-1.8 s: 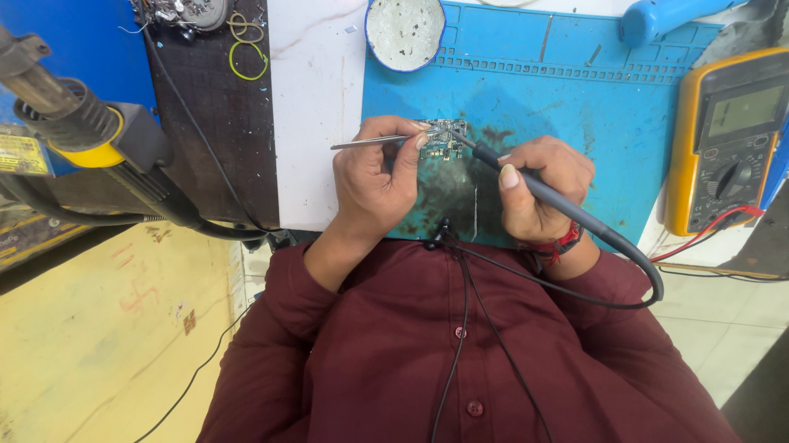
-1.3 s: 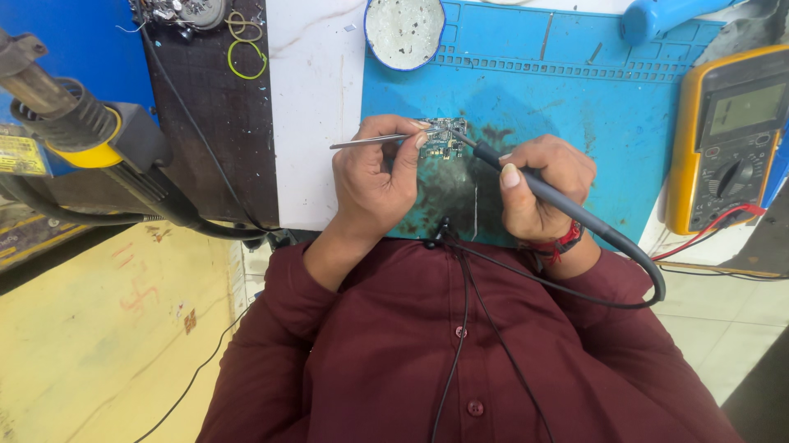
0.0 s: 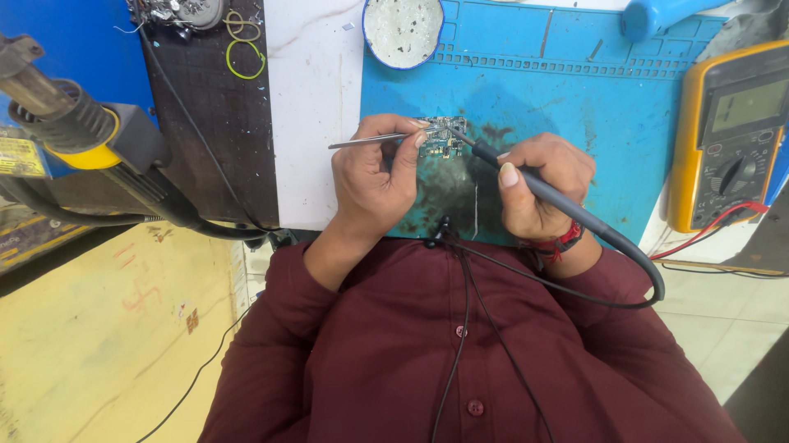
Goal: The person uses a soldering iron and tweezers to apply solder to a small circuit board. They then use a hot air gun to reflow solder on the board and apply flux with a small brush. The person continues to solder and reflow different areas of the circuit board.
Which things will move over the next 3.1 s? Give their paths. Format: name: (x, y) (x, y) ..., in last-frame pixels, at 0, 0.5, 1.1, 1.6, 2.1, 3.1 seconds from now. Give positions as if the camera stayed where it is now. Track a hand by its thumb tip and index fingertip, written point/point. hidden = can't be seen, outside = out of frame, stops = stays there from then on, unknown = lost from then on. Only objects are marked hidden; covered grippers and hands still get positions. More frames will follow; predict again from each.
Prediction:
grey soldering iron: (540, 188) (540, 189) (541, 189) (540, 189) (542, 189) (549, 154)
metal tweezers: (382, 139) (383, 139) (383, 139) (382, 139) (383, 139) (371, 109)
left hand: (419, 132)/(411, 127) (419, 132)/(411, 125) (419, 132)/(411, 126) (418, 132)/(411, 126) (419, 132)/(411, 125) (409, 106)/(399, 101)
right hand: (506, 163)/(512, 162) (507, 161)/(511, 162) (504, 162)/(511, 163) (505, 162)/(512, 163) (505, 162)/(512, 163) (523, 125)/(523, 121)

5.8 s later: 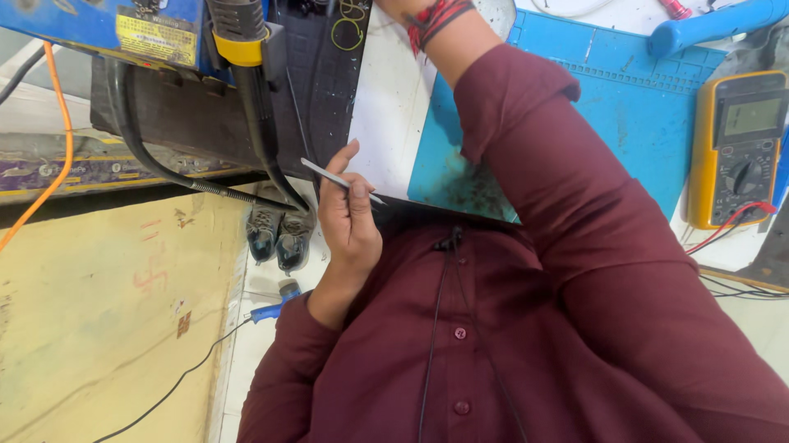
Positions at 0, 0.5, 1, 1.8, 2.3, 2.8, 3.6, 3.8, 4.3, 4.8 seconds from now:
metal tweezers: (343, 182) (337, 186) (385, 189) (592, 154) (580, 155) (583, 153) (746, 117) (786, 108) stops
left hand: (358, 181)/(367, 188) (355, 183)/(363, 186) (405, 188)/(408, 187) unknown

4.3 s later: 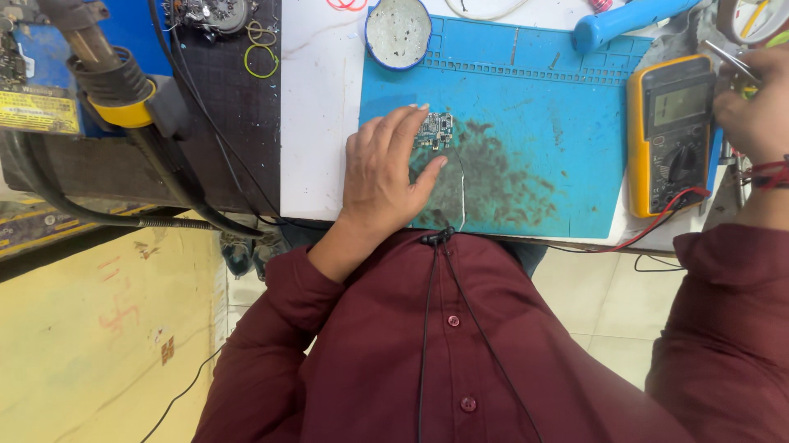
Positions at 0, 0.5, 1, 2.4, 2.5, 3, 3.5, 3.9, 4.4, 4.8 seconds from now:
metal tweezers: (735, 64) (739, 66) (732, 70) (747, 65) (765, 63) (547, 162) (506, 151) (587, 169) (577, 155) (542, 123)
white magnifying loupe: hidden hidden hidden (718, 82) (726, 83) (501, 165) (436, 197) (430, 201) (431, 197) (418, 132)
left hand: (440, 162)/(424, 108) (439, 159)/(423, 107) (440, 158)/(424, 106) (446, 155)/(432, 110) (445, 155)/(431, 111) (469, 203)/(457, 147) (449, 196)/(441, 147) (428, 221)/(434, 174) (423, 217)/(427, 182) (420, 160)/(407, 127)
right hand: (721, 77)/(726, 52) (706, 74)/(724, 57) (704, 86)/(727, 53) (699, 73)/(726, 50) (704, 68)/(743, 40) (508, 170)/(520, 130) (474, 157)/(474, 147) (598, 148)/(562, 136) (545, 136)/(533, 146) (532, 114)/(515, 114)

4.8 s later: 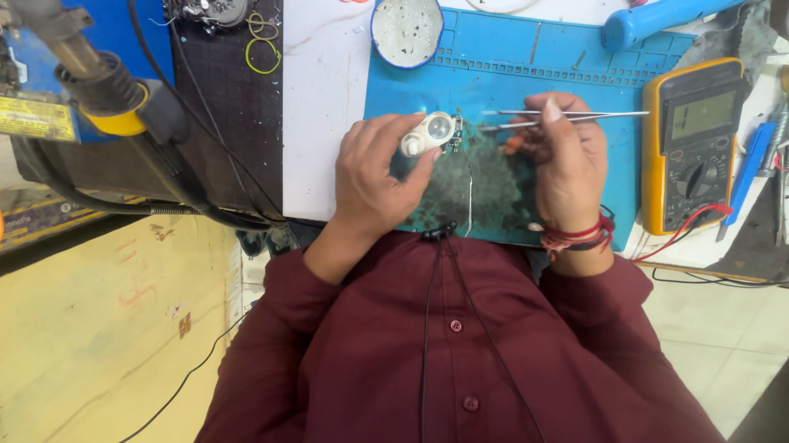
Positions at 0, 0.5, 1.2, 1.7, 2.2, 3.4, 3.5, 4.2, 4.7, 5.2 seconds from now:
metal tweezers: (565, 118) (525, 148) (525, 148) (520, 149) (520, 151) (535, 105) (548, 91) (509, 27) (514, 34) (512, 38)
white magnifying loupe: (427, 134) (432, 152) (432, 152) (433, 151) (433, 152) (438, 138) (441, 136) (449, 139) stops
left hand: (432, 154)/(419, 120) (438, 170)/(424, 144) (440, 165)/(422, 141) (441, 168)/(422, 142) (442, 169)/(423, 143) (448, 151)/(434, 126) (451, 149)/(437, 123) (461, 153)/(448, 126) (458, 160)/(448, 131) (458, 161)/(448, 133)
right hand: (554, 108)/(536, 107) (496, 140)/(501, 132) (491, 136)/(498, 130) (487, 139)/(494, 134) (486, 140)/(494, 137) (512, 101)/(525, 80) (524, 90)/(532, 68) (483, 26)/(494, 8) (487, 31)/(497, 18) (486, 33)/(495, 22)

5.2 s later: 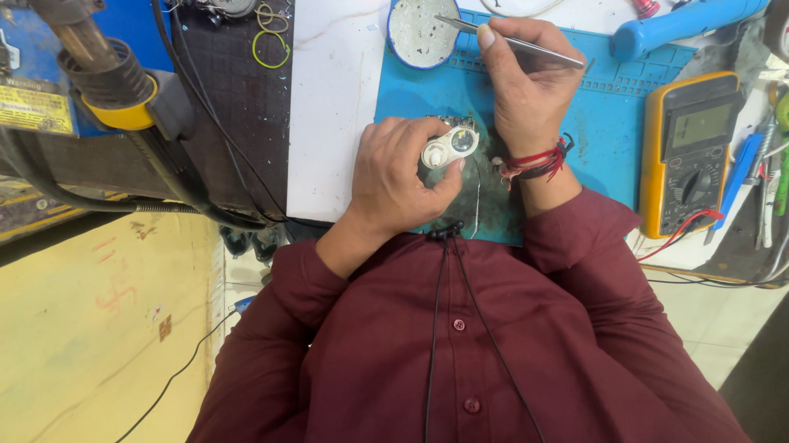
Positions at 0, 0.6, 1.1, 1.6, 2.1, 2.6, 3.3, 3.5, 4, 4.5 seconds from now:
metal tweezers: (512, 42) (518, 37) (508, 36) (511, 34) (525, 30) (543, 27) (532, 150) (525, 158) (520, 162) (522, 166)
white magnifying loupe: (450, 146) (450, 146) (449, 145) (447, 144) (447, 143) (445, 140) (347, 98) stops
left hand: (456, 162)/(448, 134) (454, 160)/(446, 132) (454, 156)/(445, 130) (453, 155)/(444, 130) (452, 153)/(443, 128) (449, 146)/(437, 121) (412, 138)/(397, 97) (438, 154)/(430, 117) (442, 158)/(434, 135) (443, 157)/(433, 137)
right hand: (486, 35)/(495, 25) (493, 30)/(500, 17) (482, 30)/(493, 18) (487, 28)/(497, 15) (501, 20)/(509, 12) (527, 19)/(533, 5) (519, 146)/(520, 131) (505, 148)/(509, 139) (501, 153)/(506, 143) (502, 156)/(505, 148)

